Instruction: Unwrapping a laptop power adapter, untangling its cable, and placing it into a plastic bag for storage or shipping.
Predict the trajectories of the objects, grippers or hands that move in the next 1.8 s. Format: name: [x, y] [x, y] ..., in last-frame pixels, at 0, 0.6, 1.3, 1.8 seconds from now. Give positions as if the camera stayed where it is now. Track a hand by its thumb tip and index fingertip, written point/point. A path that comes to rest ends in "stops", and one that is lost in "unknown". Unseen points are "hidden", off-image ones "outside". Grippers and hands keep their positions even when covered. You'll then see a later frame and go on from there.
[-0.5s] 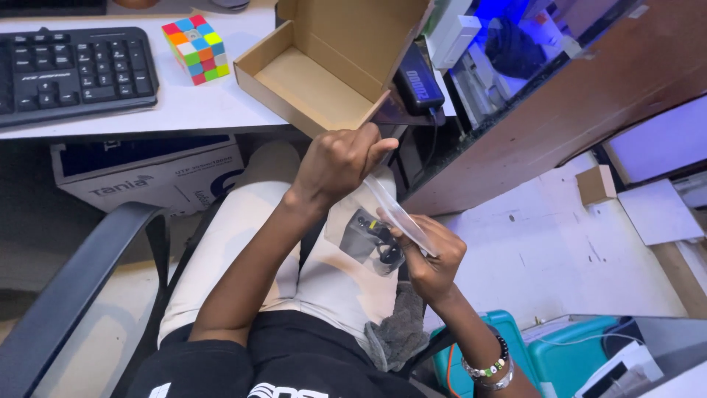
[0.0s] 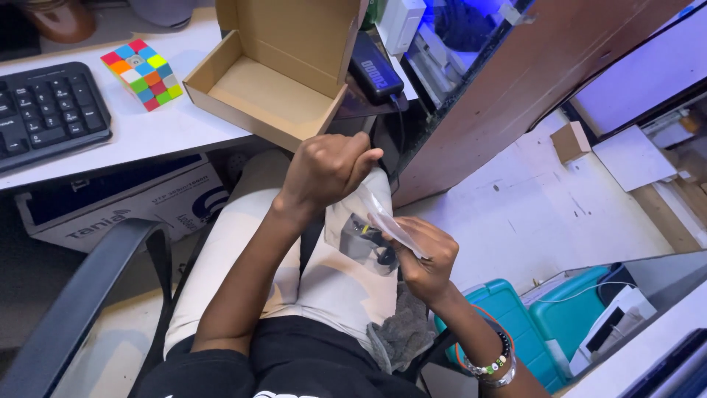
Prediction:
clear plastic bag with black adapter cable: [374, 234] [344, 228] [348, 230] [373, 241]
left hand: [383, 156]/[356, 161] [348, 131]/[327, 161] [365, 177]/[335, 165] [418, 191]/[373, 186]
right hand: [388, 230]/[383, 230] [357, 208]/[354, 215] [357, 212]/[356, 217] [383, 225]/[381, 227]

